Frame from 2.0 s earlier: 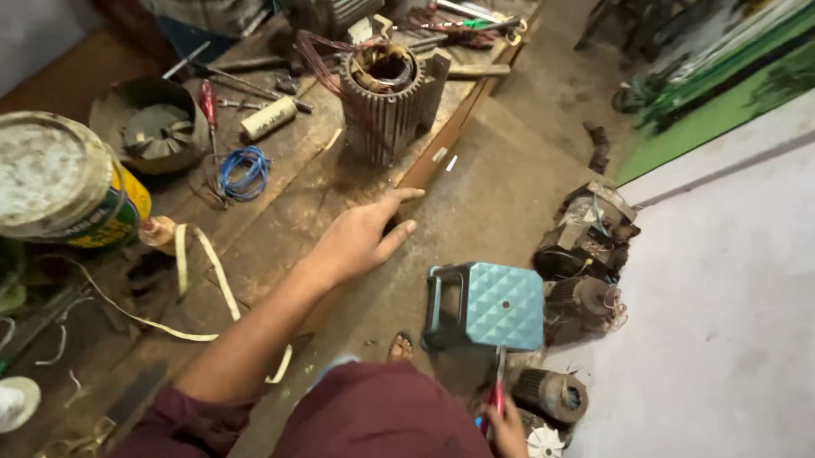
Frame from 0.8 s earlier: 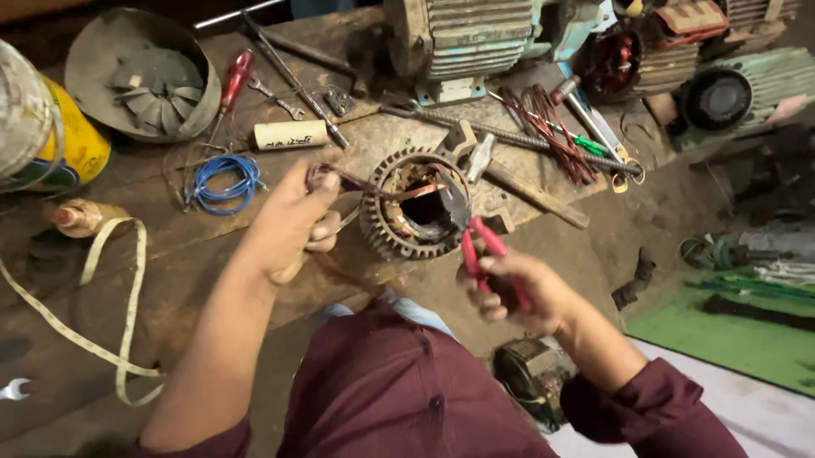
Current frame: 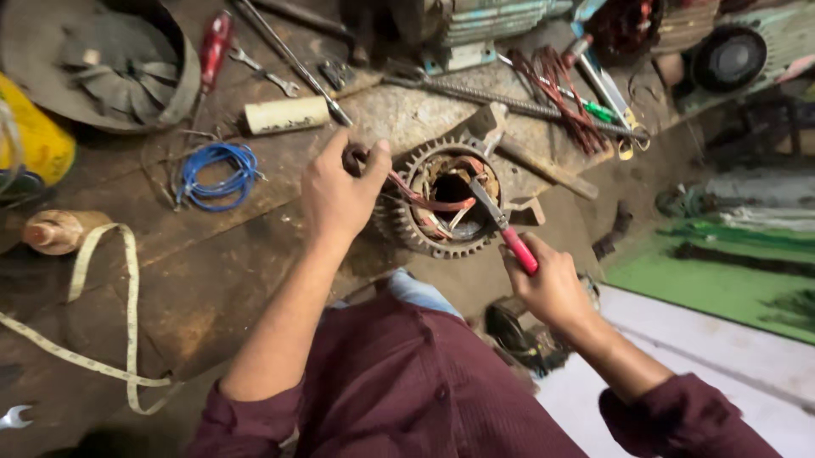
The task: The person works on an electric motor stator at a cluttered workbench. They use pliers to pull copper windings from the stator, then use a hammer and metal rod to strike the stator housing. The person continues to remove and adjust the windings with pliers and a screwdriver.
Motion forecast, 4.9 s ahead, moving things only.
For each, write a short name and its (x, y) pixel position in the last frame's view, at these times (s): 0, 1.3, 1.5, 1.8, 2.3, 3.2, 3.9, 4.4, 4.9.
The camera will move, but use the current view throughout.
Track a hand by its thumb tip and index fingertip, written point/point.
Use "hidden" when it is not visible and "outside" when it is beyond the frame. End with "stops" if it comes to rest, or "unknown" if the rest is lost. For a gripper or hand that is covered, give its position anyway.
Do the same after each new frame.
red-handled pliers: (504, 229) (501, 242) (505, 234) (514, 240) (511, 226) (499, 233) (387, 255) (299, 223) (299, 223)
copper winding bundle: (397, 184) (410, 185) (417, 183) (397, 190) (385, 189) (359, 229) (115, 232) (215, 289) (366, 254)
left hand: (386, 144)/(359, 151) (391, 136)/(387, 139) (394, 132)/(388, 132) (371, 159)/(359, 169) (355, 168)/(341, 174) (342, 218)/(334, 219) outside/(16, 300) (125, 307)/(172, 321) (264, 289)/(314, 290)
right hand: (507, 255)/(514, 249) (495, 245)/(505, 233) (493, 231)/(506, 217) (509, 279)/(515, 245) (533, 269)/(500, 241) (493, 236)/(501, 229) (393, 271)/(395, 261) (354, 343)/(336, 280) (500, 257)/(515, 226)

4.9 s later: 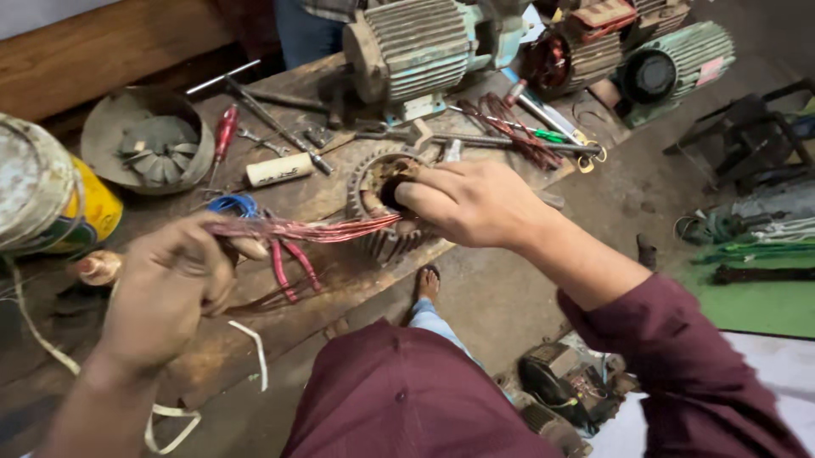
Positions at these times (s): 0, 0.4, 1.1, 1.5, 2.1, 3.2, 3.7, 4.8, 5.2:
copper winding bundle: (299, 230) (445, 163) (571, 165) (561, 154) (514, 141) (538, 119) (534, 127) (526, 120) (535, 111)
looped copper wire bundle: (512, 130) (512, 130) (512, 130) (512, 130) (512, 130) (493, 98) (509, 103) (504, 98) (519, 89)
left hand: (204, 236)/(255, 254) (321, 122)/(402, 178) (485, 219)/(462, 187) (519, 147)/(537, 117) (489, 142)/(492, 142) (524, 149)/(507, 132) (526, 149)/(514, 143) (515, 138)/(501, 139) (520, 141)/(501, 135)
right hand: (410, 224)/(409, 192) (485, 195)/(460, 171) (588, 185)/(573, 164) (566, 148)/(540, 168) (540, 168)/(524, 145) (541, 155)/(539, 123) (567, 104)/(566, 94) (572, 168)/(557, 168) (596, 150)/(576, 148)

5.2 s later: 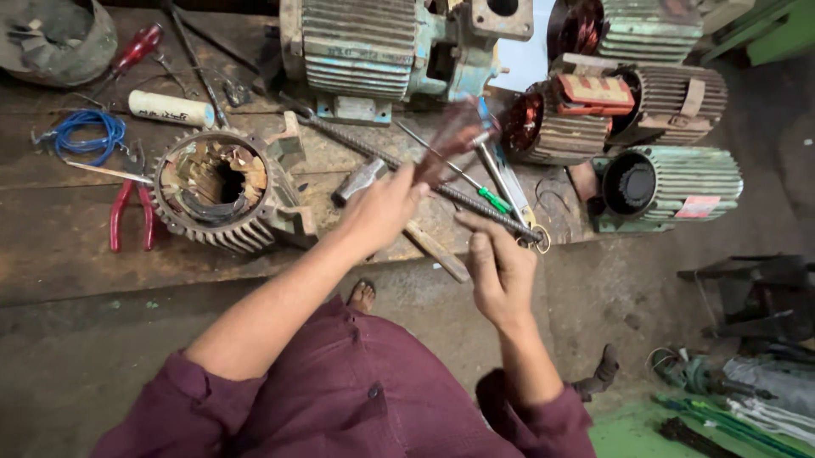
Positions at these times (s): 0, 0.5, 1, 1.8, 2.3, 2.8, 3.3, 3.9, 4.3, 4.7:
copper winding bundle: (430, 163) (479, 284) (507, 300) (467, 248) (447, 253) (456, 210) (491, 166) (477, 164) stops
red-handled screwdriver: (130, 56) (130, 56) (130, 56) (130, 56) (130, 56) (130, 56) (130, 56) (130, 56) (130, 56) (153, 65)
left hand: (422, 191)/(411, 175) (455, 271)/(470, 255) (477, 289)/(479, 278) (452, 250)/(466, 223) (456, 270)/(488, 262) (342, 254)/(348, 223) (257, 237)/(233, 207) (237, 209)/(213, 190) (97, 102)/(100, 101) (128, 98)/(132, 101)
right hand: (480, 236)/(466, 224) (588, 218)/(585, 214) (543, 252)/(545, 243) (475, 285)/(482, 279) (463, 289)/(459, 263) (481, 227)/(475, 211) (493, 207)/(495, 187) (430, 217)/(427, 203) (459, 272)/(465, 268) (406, 328)/(410, 318)

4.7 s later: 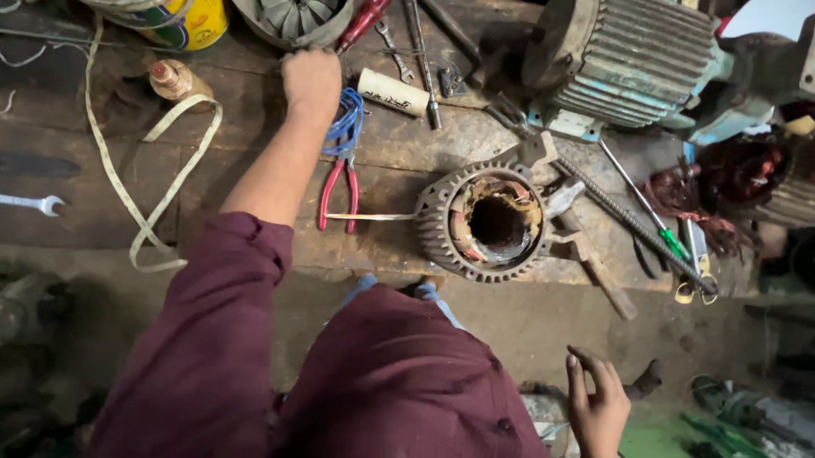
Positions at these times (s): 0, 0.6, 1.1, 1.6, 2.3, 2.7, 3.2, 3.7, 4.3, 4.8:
red-handled screwdriver: (357, 25) (319, 44) (576, 355) (598, 408) (558, 351) (570, 376) (556, 302) (511, 204) (693, 269) (625, 206)
blue wire coil: (344, 123) (344, 123) (344, 123) (344, 123) (344, 123) (344, 123) (344, 123) (344, 123) (335, 130) (305, 102)
left hand: (325, 58)/(324, 60) (314, 64)/(306, 42) (527, 239)/(556, 231) (549, 159)/(536, 128) (540, 155)/(531, 137) (537, 153)/(530, 133) (542, 153)/(535, 134) (541, 168)/(552, 155) (350, 179)/(353, 156) (376, 160)/(355, 135)
right hand: (574, 358)/(577, 348) (586, 364)/(603, 343) (568, 388)/(605, 343) outside/(619, 423) (562, 384)/(568, 343) (576, 433)/(588, 381) (561, 326)/(594, 331) (477, 141)/(494, 101) (721, 295)/(732, 275) (633, 214)/(644, 198)

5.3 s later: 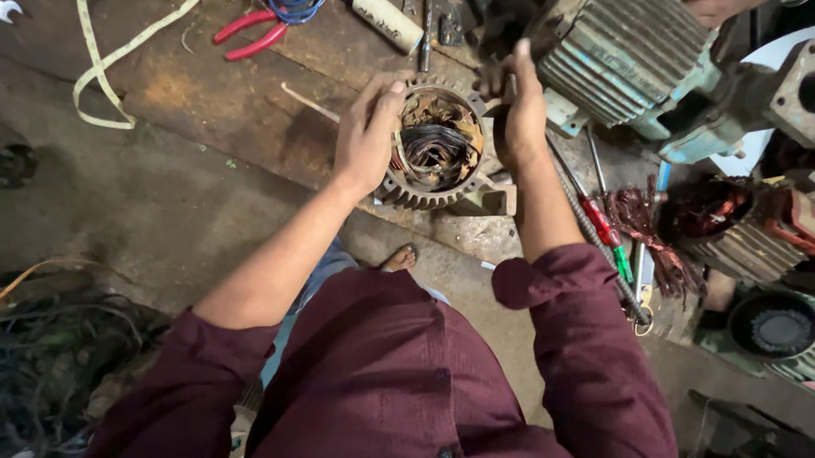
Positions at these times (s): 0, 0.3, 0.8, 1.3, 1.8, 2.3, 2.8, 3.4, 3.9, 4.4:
finned motor stator housing: (433, 142) (433, 193) (422, 190) (407, 184) (351, 132) (402, 136) stops
ribbed metal rod: (583, 223) (583, 223) (583, 223) (583, 223) (583, 223) (583, 223) (583, 223) (566, 197) (587, 296) (546, 309)
left hand: (399, 88)/(414, 80) (406, 157)/(417, 133) (426, 166)/(439, 156) (465, 159)/(458, 136) (283, 111)/(287, 104) (374, 86)/(368, 81) (296, 82)/(300, 69) (307, 194)/(303, 184) (389, 209)/(386, 200) (429, 200)/(427, 191)
right hand: (529, 44)/(501, 81) (541, 125)/(520, 157) (559, 234)/(515, 239) (393, 230)/(414, 251) (276, 196)/(267, 181) (322, 172)/(320, 156) (513, 224)/(534, 218) (581, 228)/(605, 221) (597, 333)/(614, 334) (563, 346)/(573, 341)

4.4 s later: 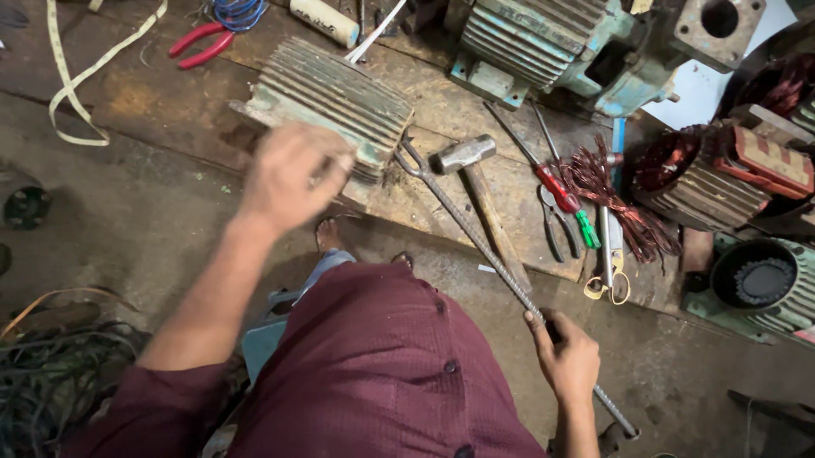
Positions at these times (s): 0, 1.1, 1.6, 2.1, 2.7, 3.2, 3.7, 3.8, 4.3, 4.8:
finned motor stator housing: (331, 104) (345, 114) (355, 116) (342, 119) (324, 122) (304, 109) stops
ribbed metal rod: (512, 282) (495, 196) (458, 170) (515, 222) (497, 217) (481, 214) (471, 215) (471, 214) (476, 201) (473, 209)
wooden-handled hammer: (485, 210) (485, 210) (485, 210) (485, 210) (477, 191) (471, 276) outside outside (503, 378) outside
left hand: (345, 159)/(341, 150) (270, 51)/(282, 66) (241, 62)/(246, 67) (427, 186)/(431, 173) (418, 180)/(423, 164) (409, 189)/(406, 167) (402, 191)/(401, 168) (404, 188)/(401, 165) (401, 177)/(420, 164) (408, 187)/(408, 164)
right hand: (529, 317)/(542, 313) (476, 195)/(481, 182) (472, 183)/(474, 174) (454, 195)/(462, 182) (472, 234)/(507, 226) (461, 286)/(461, 284) outside outside (492, 403)/(498, 378) outside

